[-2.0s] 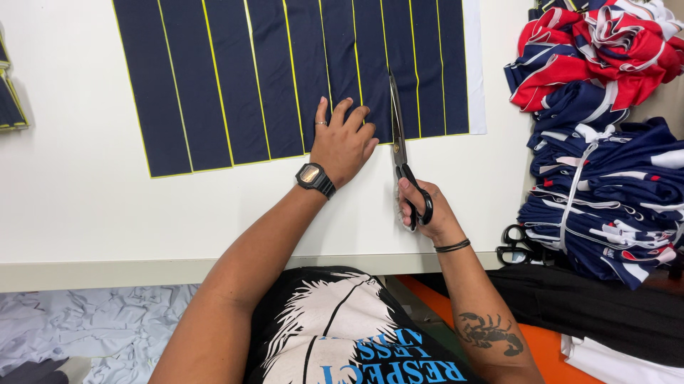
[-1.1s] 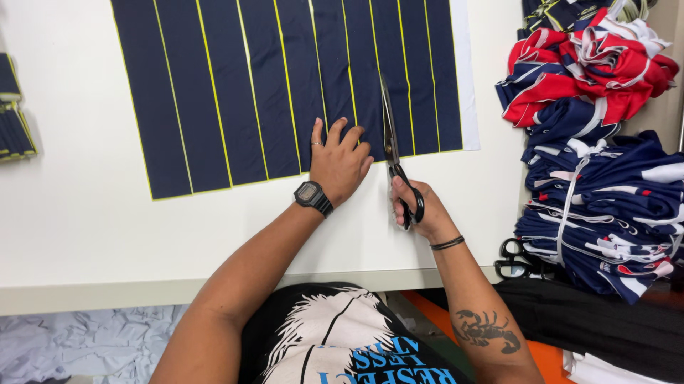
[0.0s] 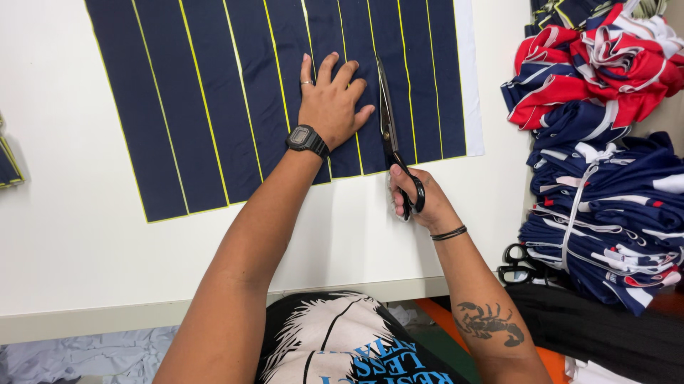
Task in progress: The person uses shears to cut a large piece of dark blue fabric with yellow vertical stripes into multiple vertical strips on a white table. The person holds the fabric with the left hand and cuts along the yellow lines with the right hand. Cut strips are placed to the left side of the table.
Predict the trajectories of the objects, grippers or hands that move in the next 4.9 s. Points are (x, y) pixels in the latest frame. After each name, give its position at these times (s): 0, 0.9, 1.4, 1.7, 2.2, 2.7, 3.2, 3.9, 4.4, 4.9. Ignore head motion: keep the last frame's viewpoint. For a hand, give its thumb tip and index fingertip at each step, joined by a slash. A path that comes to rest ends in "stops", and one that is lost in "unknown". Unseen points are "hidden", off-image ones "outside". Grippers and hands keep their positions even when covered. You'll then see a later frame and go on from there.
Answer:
large black-handled shears: (391, 144) (384, 129) (384, 106) (383, 104) (382, 87) (380, 93) (382, 68) (380, 43) (381, 41) (373, 33)
left hand: (369, 109)/(360, 87) (370, 84)/(360, 58) (367, 72)/(356, 38) (368, 72)/(357, 39) (366, 70)/(354, 39) (366, 46)/(355, 17) (363, 27)/outside (363, 24)/outside (366, 23)/outside (359, 29)/outside
right hand: (394, 164)/(394, 188) (395, 142)/(388, 173) (393, 121)/(387, 152) (388, 123)/(387, 151) (391, 101)/(385, 133) (388, 106)/(383, 138) (388, 82)/(385, 117) (391, 52)/(383, 93) (384, 56)/(386, 91) (375, 54)/(377, 86)

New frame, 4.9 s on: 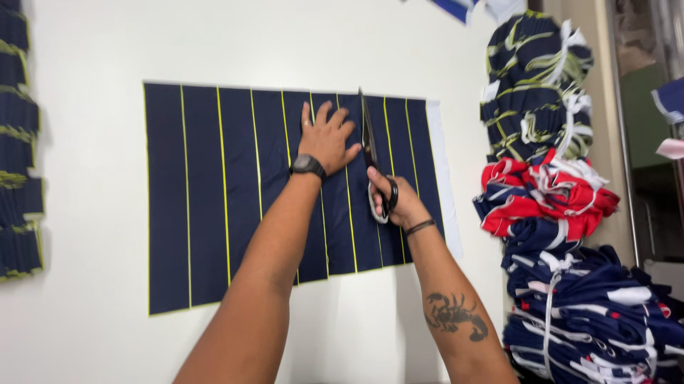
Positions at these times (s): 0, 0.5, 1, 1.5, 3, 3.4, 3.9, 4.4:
large black-handled shears: (369, 156) (400, 251) (326, 192) (210, 263) (343, 358) (416, 326) (466, 326) (480, 328)
left hand: (356, 151)/(349, 129) (339, 168)/(328, 150) (343, 235)/(343, 223) (228, 306)/(224, 267) (320, 234)/(338, 217) (480, 102)/(481, 89) (481, 235)/(509, 213) (461, 270)/(450, 260)
right hand: (371, 171)/(372, 193) (381, 243)/(390, 256) (329, 230)/(333, 229) (262, 301)/(262, 296) outside (454, 381)/(388, 363) (425, 353)/(417, 329) (429, 344)/(424, 314)

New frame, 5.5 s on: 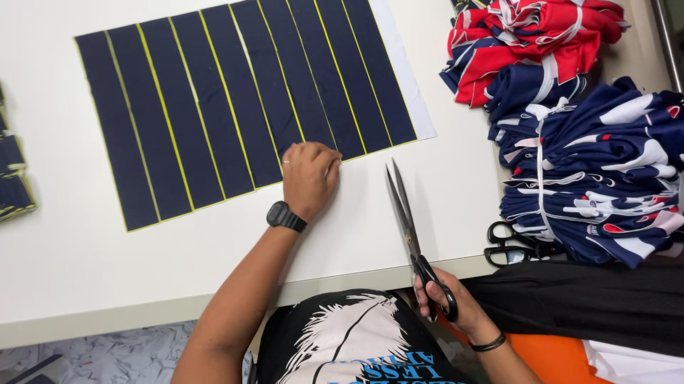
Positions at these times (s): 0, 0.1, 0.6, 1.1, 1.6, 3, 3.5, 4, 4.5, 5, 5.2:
large black-handled shears: (413, 247) (412, 252) (388, 232) (380, 219) (381, 220) (375, 204) (371, 196) (369, 186) (367, 183) (364, 165) (364, 166)
left hand: (338, 162)/(339, 157) (336, 162)/(336, 158) (338, 171)/(339, 167) (340, 171)/(340, 167) (342, 170)/(341, 168) (340, 171)/(340, 171) (338, 174)/(338, 175) (338, 173)/(338, 175) (340, 140)/(331, 126) (338, 135)/(329, 118) (339, 134)/(329, 118)
right hand: (431, 282)/(419, 287) (432, 284)/(419, 293) (402, 267)/(394, 277) (392, 251)/(386, 265) (391, 251)/(390, 268) (381, 229)/(383, 251) (380, 222)/(379, 245) (373, 210)/(376, 234) (376, 207)/(374, 231) (368, 190)/(372, 214) (365, 192)/(373, 214)

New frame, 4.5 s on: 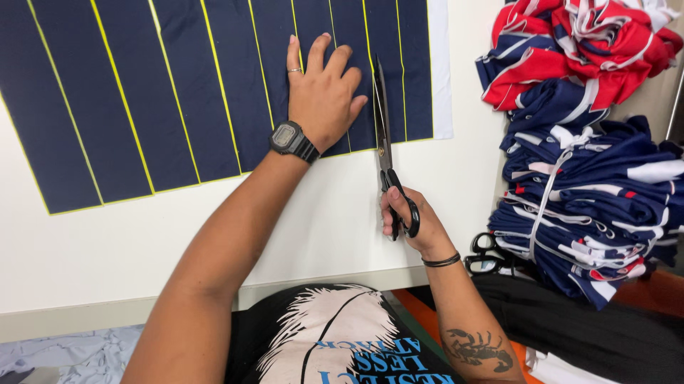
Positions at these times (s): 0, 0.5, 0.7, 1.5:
large black-handled shears: (385, 157) (386, 137) (385, 138) (384, 108)
right hand: (394, 187)/(383, 208) (389, 168)/(386, 192) (384, 169)/(386, 192) (389, 136)/(386, 162)

